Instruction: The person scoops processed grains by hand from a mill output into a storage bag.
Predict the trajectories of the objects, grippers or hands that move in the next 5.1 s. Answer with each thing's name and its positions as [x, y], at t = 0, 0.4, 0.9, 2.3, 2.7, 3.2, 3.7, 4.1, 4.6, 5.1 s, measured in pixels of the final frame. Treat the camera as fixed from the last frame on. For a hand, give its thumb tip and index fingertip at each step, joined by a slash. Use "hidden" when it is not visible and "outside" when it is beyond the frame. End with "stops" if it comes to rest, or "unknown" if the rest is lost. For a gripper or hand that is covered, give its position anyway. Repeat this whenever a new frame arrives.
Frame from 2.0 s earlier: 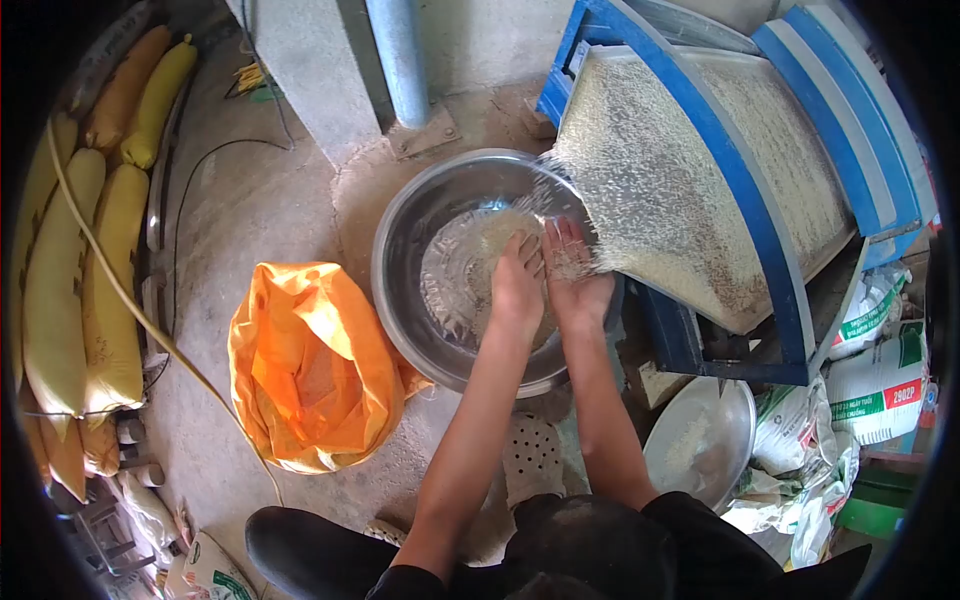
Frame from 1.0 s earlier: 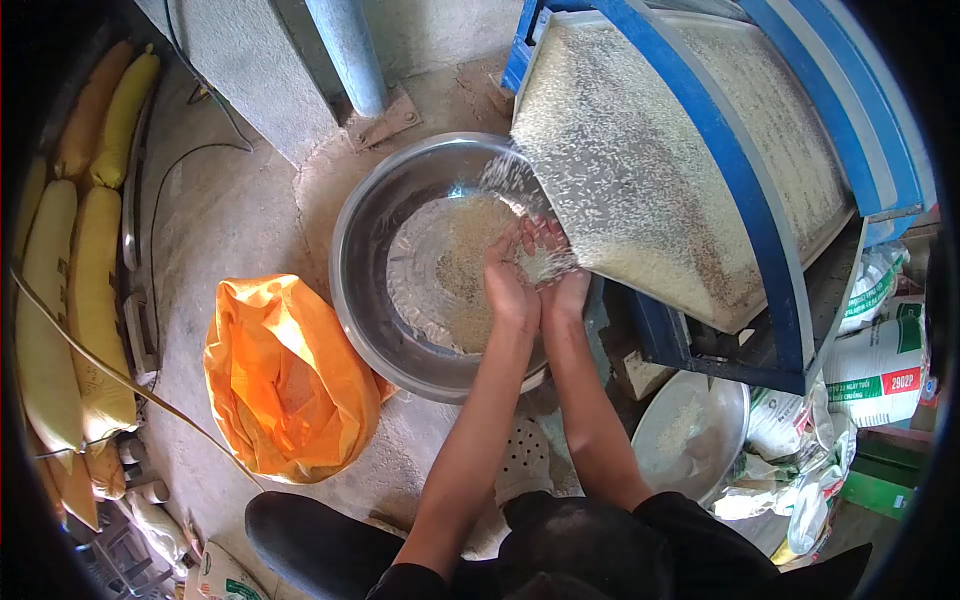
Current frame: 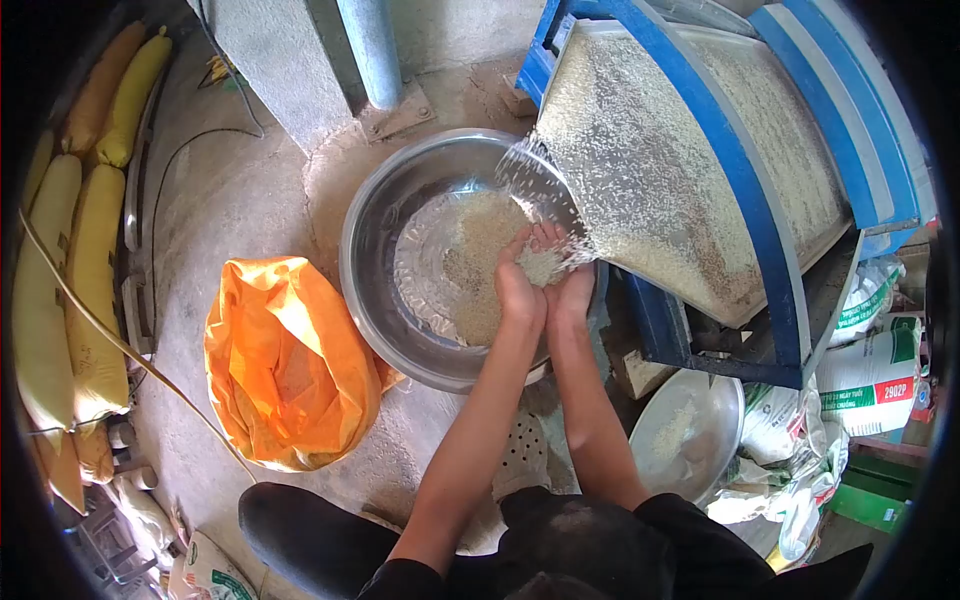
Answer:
left hand: [517, 240]/[530, 223] [520, 227]/[544, 203] [513, 236]/[538, 211] [467, 166]/[474, 158] [497, 150]/[519, 132] [488, 151]/[515, 131] [482, 157]/[510, 137] [479, 153]/[512, 131] [350, 242]/[366, 203] [272, 393]/[280, 378]
right hand: [576, 245]/[558, 229] [606, 222]/[579, 203] [592, 236]/[570, 215] [553, 178]/[520, 153] [569, 175]/[552, 150] [577, 177]/[541, 148] [573, 173]/[548, 147] [567, 169]/[545, 144] [439, 201]/[398, 200] [260, 343]/[273, 341]

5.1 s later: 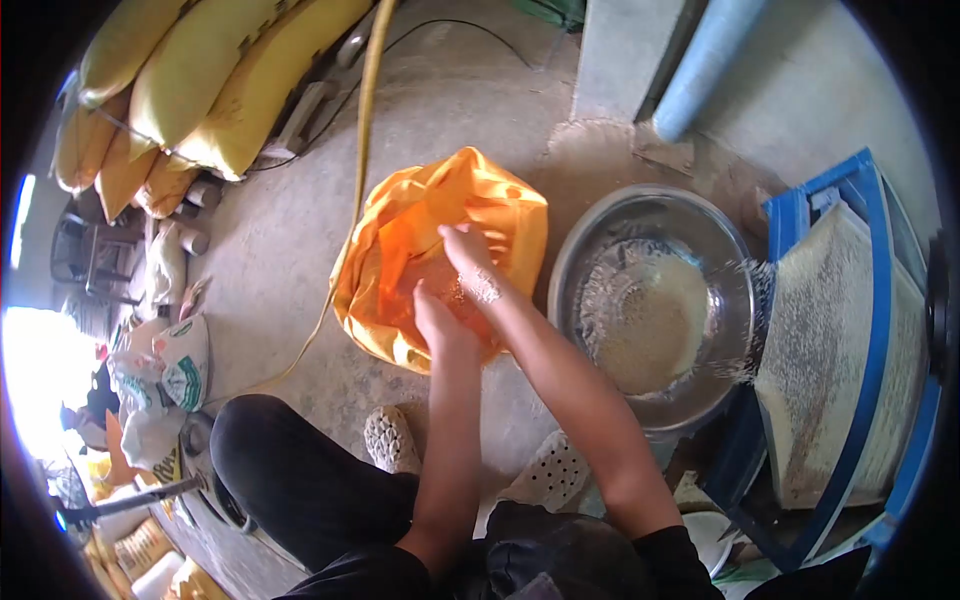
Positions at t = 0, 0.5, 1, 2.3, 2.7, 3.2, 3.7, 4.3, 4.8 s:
left hand: [420, 280]/[430, 272] [487, 242]/[466, 217] [662, 298]/[667, 282] [493, 232]/[517, 220] [430, 251]/[429, 241] [629, 341]/[621, 329] [624, 327]/[636, 323] [417, 266]/[433, 241] [602, 250]/[607, 224]
right hand: [436, 231]/[442, 237] [498, 211]/[481, 218] [679, 267]/[689, 258] [491, 259]/[492, 226] [700, 272]/[674, 259] [678, 346]/[670, 345] [660, 344]/[650, 333] [461, 253]/[459, 240] [730, 272]/[717, 266]

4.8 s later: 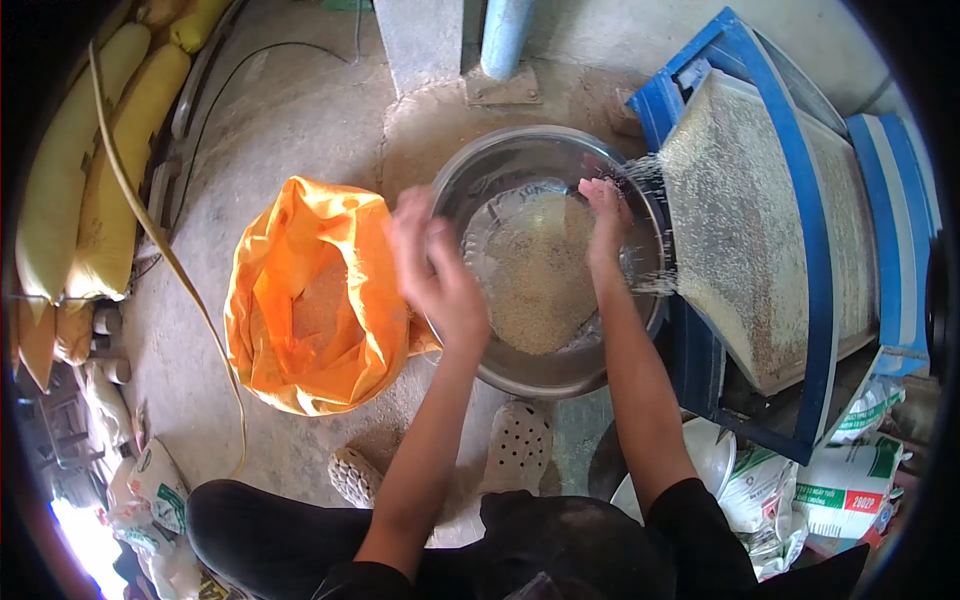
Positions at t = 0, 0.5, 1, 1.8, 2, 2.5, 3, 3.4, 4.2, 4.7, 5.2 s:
left hand: [436, 226]/[432, 196] [538, 198]/[546, 193] [497, 207]/[515, 196] [295, 309]/[304, 289] [349, 274]/[317, 263] [604, 231]/[613, 228] [593, 243]/[612, 232] [593, 240]/[611, 228] [605, 172]/[631, 162] [624, 160]/[646, 156] [627, 155]/[650, 153]
right hand: [611, 183]/[594, 181] [586, 204]/[564, 193] [578, 208]/[553, 197] [511, 229]/[475, 217] [616, 265]/[588, 239] [639, 273]/[633, 243] [614, 281]/[620, 248] [629, 269]/[638, 245] [692, 252]/[681, 217] [689, 257]/[679, 222] [689, 255]/[675, 223]

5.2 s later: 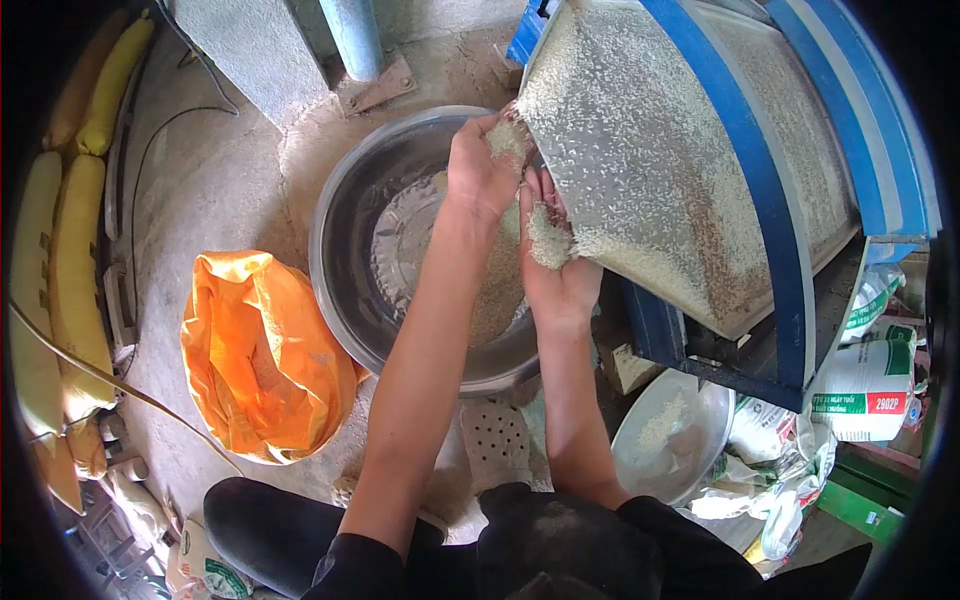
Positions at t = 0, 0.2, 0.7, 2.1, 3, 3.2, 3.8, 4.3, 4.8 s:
left hand: [494, 115]/[522, 103] [495, 115]/[524, 103] [482, 128]/[515, 111] [426, 212]/[447, 182] [218, 395]/[222, 383] [314, 266]/[325, 243] [449, 267]/[457, 264] [394, 277]/[406, 258] [225, 386]/[224, 362]
right hand: [597, 203]/[570, 171] [601, 204]/[572, 170] [590, 209]/[563, 179] [548, 207]/[523, 181] [285, 256]/[265, 272] [457, 150]/[434, 163] [499, 235]/[483, 246] [462, 228]/[441, 237] [196, 359]/[188, 349]

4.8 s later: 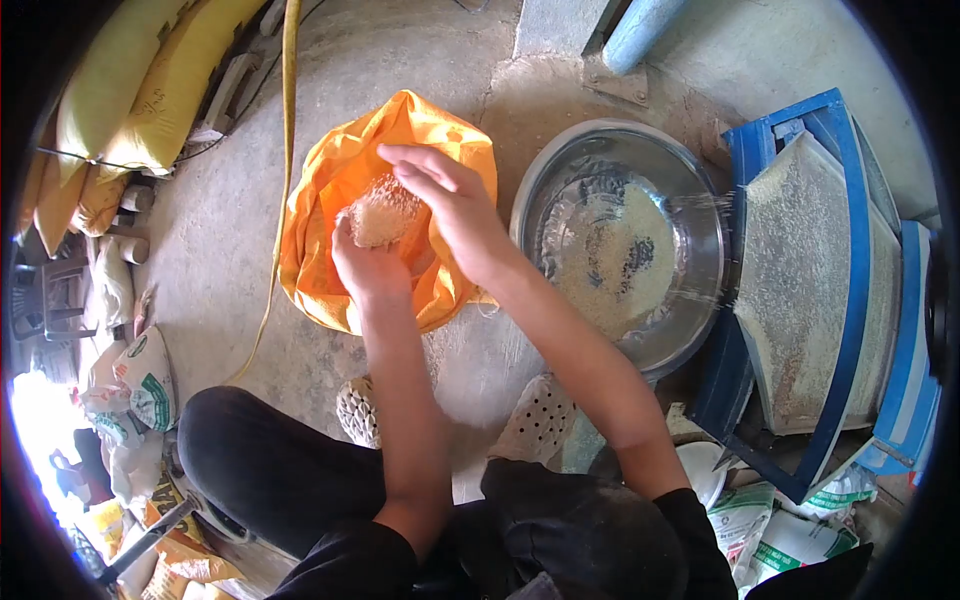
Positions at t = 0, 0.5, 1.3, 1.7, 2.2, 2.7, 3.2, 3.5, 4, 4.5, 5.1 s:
large stainless steel basin: [619, 252] [619, 252] [648, 240] [625, 223] stops
left hand: [347, 220]/[357, 199] [545, 242]/[508, 212] [583, 199]/[586, 153] [566, 130]/[560, 106] [587, 252]/[595, 254] [612, 267]/[622, 271] [527, 190]/[552, 176] [364, 212]/[387, 188] [545, 197]/[563, 186] [601, 256]/[610, 252] [553, 214]/[571, 199]
right hand: [405, 167]/[387, 153] [694, 214]/[684, 211] [710, 296]/[705, 281] [683, 247]/[679, 241] [641, 261]/[646, 265] [622, 269]/[622, 282] [607, 178]/[579, 186] [381, 185]/[387, 176] [685, 208]/[657, 208] [640, 256]/[626, 258] [632, 213]/[610, 215]

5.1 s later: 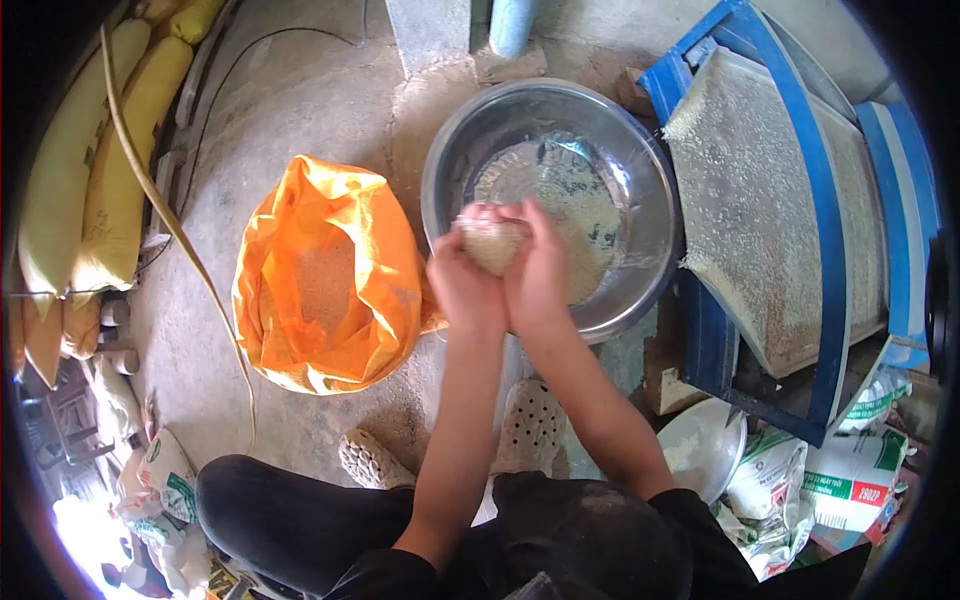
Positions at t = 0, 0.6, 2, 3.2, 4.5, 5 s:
left hand: [458, 230]/[473, 209] [299, 286]/[296, 270] [510, 243]/[528, 233] [469, 260]/[413, 245] [459, 252]/[448, 226] [542, 243]/[537, 242]
right hand: [535, 202]/[511, 214] [468, 161]/[444, 171] [527, 231]/[536, 250] [626, 270]/[641, 262] [651, 276]/[673, 265] [599, 214]/[613, 224]

